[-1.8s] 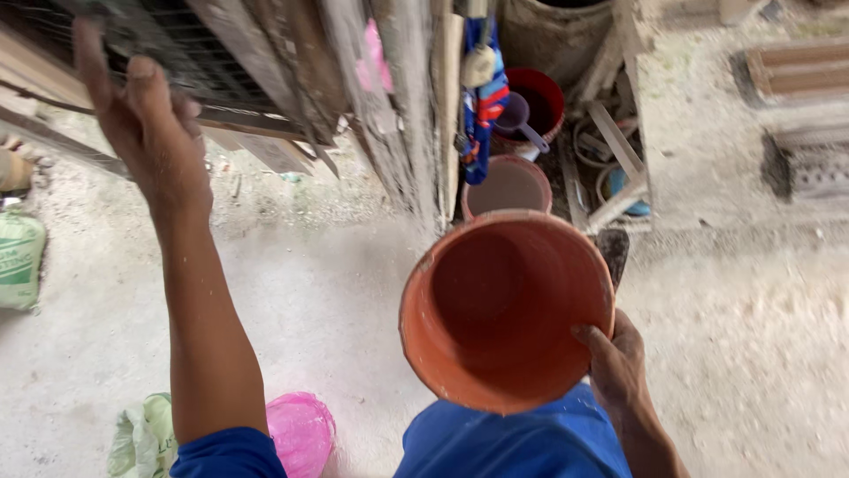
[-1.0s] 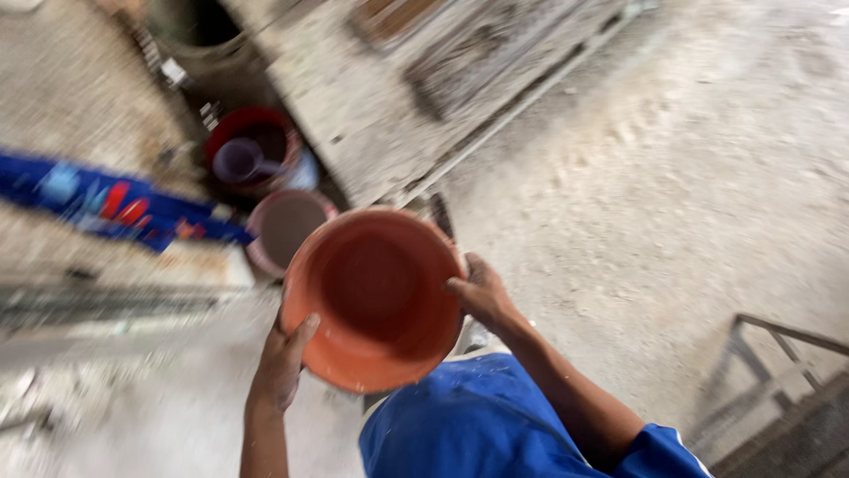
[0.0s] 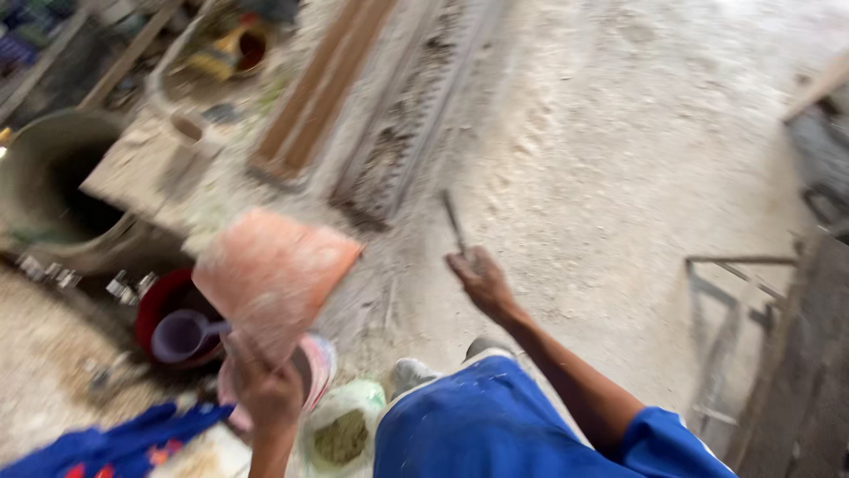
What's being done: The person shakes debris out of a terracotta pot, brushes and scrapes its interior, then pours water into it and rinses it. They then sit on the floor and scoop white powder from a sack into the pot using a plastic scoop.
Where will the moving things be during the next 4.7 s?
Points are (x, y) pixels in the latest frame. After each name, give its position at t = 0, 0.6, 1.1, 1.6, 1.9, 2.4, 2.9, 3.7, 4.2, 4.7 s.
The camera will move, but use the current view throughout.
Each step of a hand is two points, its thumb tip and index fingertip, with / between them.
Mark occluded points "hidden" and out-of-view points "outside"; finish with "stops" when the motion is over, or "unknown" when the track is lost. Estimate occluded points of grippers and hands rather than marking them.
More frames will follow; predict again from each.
terracotta-colored pot: (276, 276) (260, 264) (268, 288) (272, 276) (262, 248) (252, 210) (253, 216) (319, 255) (309, 245) (329, 261)
narrow metal putty knife: (455, 228) (406, 229) (208, 183) (171, 174) stops
paintbrush with red-tipped handle: (220, 53) (220, 53) (220, 53) (220, 53) (231, 54) outside outside (321, 248) (282, 234) (318, 255)
left hand: (277, 353)/(241, 335) (246, 317)/(219, 318) (286, 322)/(284, 323) (293, 296)/(287, 306) (283, 266)/(276, 276) (272, 231)/(267, 241) (271, 246)/(268, 260) (312, 291)/(298, 290) (284, 291)/(272, 297) (341, 317)/(332, 325)
right hand: (447, 259)/(457, 264) (425, 253)/(417, 255) (230, 190)/(217, 179) (255, 93)/(267, 106) (236, 50)/(246, 52) (234, 4)/(239, 8) (276, 18)/(275, 17) (303, 266)/(295, 260) (293, 256)/(283, 250) (328, 278)/(317, 268)

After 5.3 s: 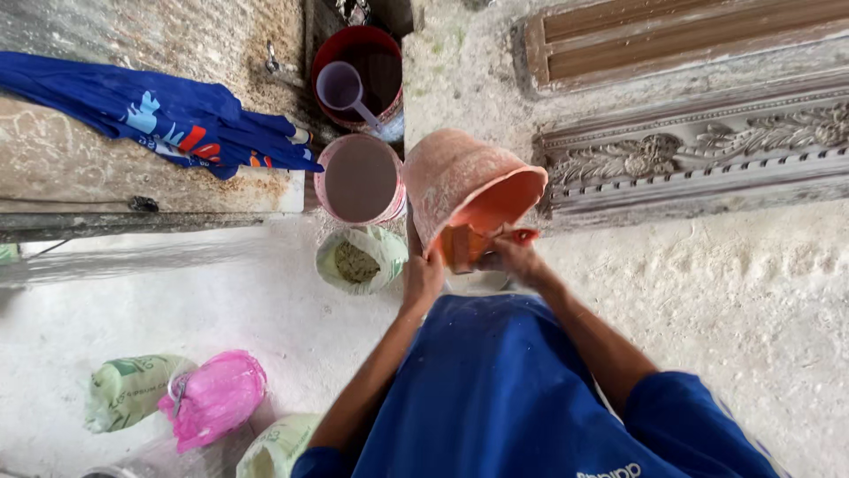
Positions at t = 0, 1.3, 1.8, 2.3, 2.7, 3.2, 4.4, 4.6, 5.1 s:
terracotta-colored pot: (471, 195) (446, 196) (453, 183) (436, 199) (433, 208) (441, 191) (428, 207) (436, 195) (436, 195)
paintbrush with red-tipped handle: (480, 246) (484, 209) (470, 224) (466, 198) (477, 206) (471, 235) (471, 216) (461, 227) (450, 222)
left hand: (434, 245)/(416, 221) (428, 247)/(389, 229) (414, 227)/(391, 204) (420, 237)/(382, 213) (416, 262)/(378, 248) (408, 227)/(377, 211) (407, 258)/(370, 235) (406, 249)/(376, 231) (422, 250)/(383, 222)
right hand: (491, 234)/(488, 231) (481, 203)/(479, 201) (483, 232)/(482, 229) (438, 216)/(435, 208) (459, 208)/(455, 205) (471, 230)/(466, 226) (466, 229)/(469, 231) (464, 228)/(465, 225) (450, 224)/(457, 214)

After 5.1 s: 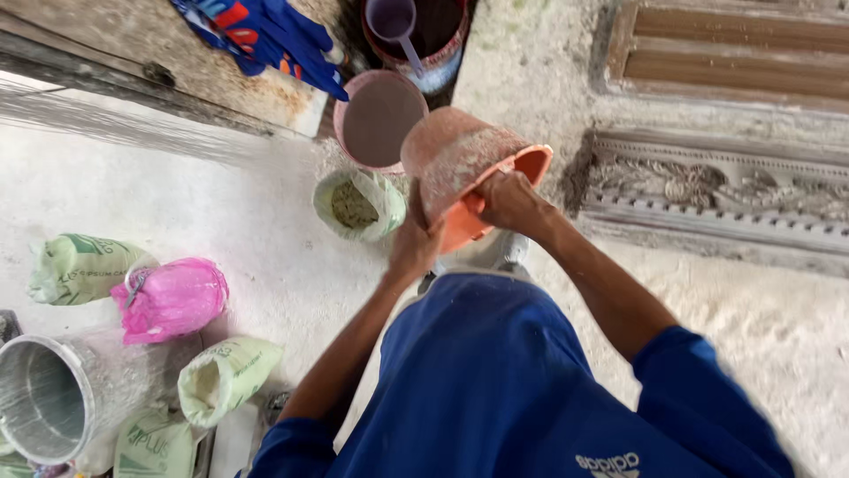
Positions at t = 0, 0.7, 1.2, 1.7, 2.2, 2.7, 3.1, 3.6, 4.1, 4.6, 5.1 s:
terracotta-colored pot: (472, 173) (464, 176) (472, 168) (458, 176) (457, 175) (474, 157) (473, 163) (472, 175) (481, 162) (494, 112) (513, 86)
paintbrush with red-tipped handle: (475, 203) (478, 224) (504, 186) (481, 185) (476, 225) (502, 203) (475, 193) (518, 183) (535, 207) (625, 270) outside
left hand: (442, 223)/(410, 184) (432, 224)/(402, 193) (421, 214)/(399, 190) (434, 224)/(398, 194) (428, 225)/(394, 199) (434, 196)/(409, 168) (449, 215)/(412, 183) (433, 226)/(407, 199) (430, 192)/(414, 173) (446, 143)/(464, 161) (462, 162)/(455, 152)
right hand: (474, 205)/(483, 197) (483, 201)/(468, 206) (498, 200)/(501, 186) (455, 179)/(459, 167) (477, 213)/(470, 204) (511, 216)/(508, 207) (482, 206)/(471, 200) (496, 181)/(498, 171) (526, 218)/(526, 221) (633, 280)/(645, 267) (845, 149)/(847, 138)

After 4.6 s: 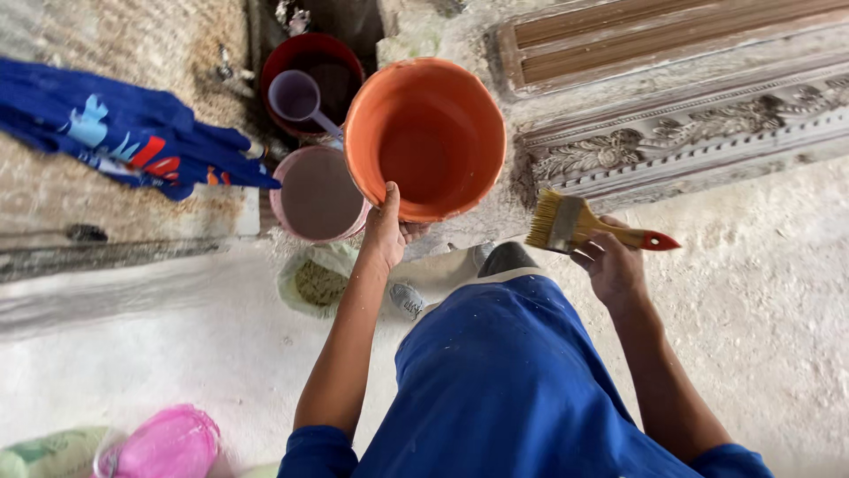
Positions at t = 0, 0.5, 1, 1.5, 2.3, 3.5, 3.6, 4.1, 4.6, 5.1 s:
terracotta-colored pot: (424, 139) (423, 124) (413, 132) (416, 126) (391, 94) stops
paintbrush with red-tipped handle: (589, 227) (697, 52) outside outside stops
left hand: (391, 182)/(411, 192) (412, 193)/(400, 187) (418, 209)/(404, 211) (429, 208)/(416, 203) (418, 206)/(407, 213) (678, 3)/(626, 5) outside outside outside outside
right hand: (597, 233)/(601, 219) (698, 70)/(695, 62) outside outside outside outside outside outside outside outside

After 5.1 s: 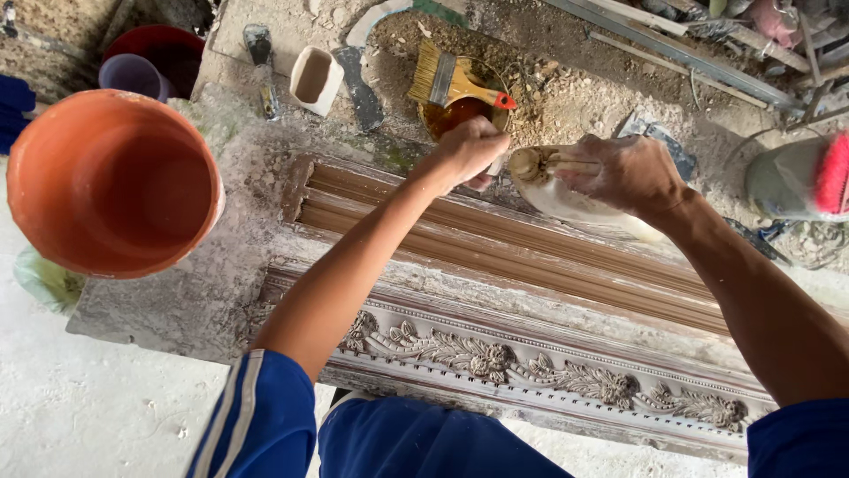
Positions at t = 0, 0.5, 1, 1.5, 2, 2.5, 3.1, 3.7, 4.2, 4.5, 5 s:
white plastic jerrycan: (581, 193) (571, 195) (575, 199) (583, 202) (584, 202) (582, 189) (560, 177) (561, 180) (559, 179) stops
small jerrycan cap: (495, 159) (511, 170) (518, 177) (527, 177) (522, 175) (487, 149) (396, 297) (376, 296) (374, 294) (374, 289) (383, 267)
left hand: (506, 137)/(500, 160) (505, 173)/(513, 161) (511, 182)/(505, 176) (527, 187)/(513, 178) (518, 186)/(511, 174) (508, 158)/(498, 149) (416, 298)/(408, 288) (395, 293)/(390, 280) (393, 289)/(388, 279) (394, 280)/(380, 274) (403, 260)/(395, 255)
right hand: (564, 175)/(570, 159) (559, 181)/(570, 171) (554, 189)/(563, 178) (551, 192)/(565, 182) (562, 190)/(574, 176) (563, 162)/(567, 156) (514, 134)/(530, 121) (516, 136)/(533, 127) (513, 139)/(530, 128) (513, 138)/(531, 125) (521, 132)/(530, 121)

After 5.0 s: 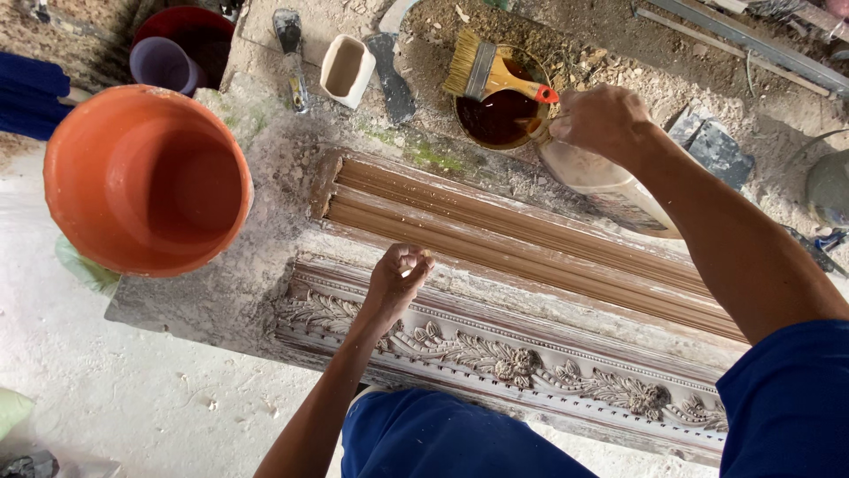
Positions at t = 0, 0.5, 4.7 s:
white plastic jerrycan: (604, 173) (604, 168) (679, 127)
small jerrycan cap: (410, 266) (473, 164) (725, 62)
left hand: (431, 260)/(422, 253) (495, 168)/(484, 152) (698, 58)/(777, 14)
right hand: (562, 126)/(573, 114) (578, 131)/(592, 121) (719, 132)/(721, 125)

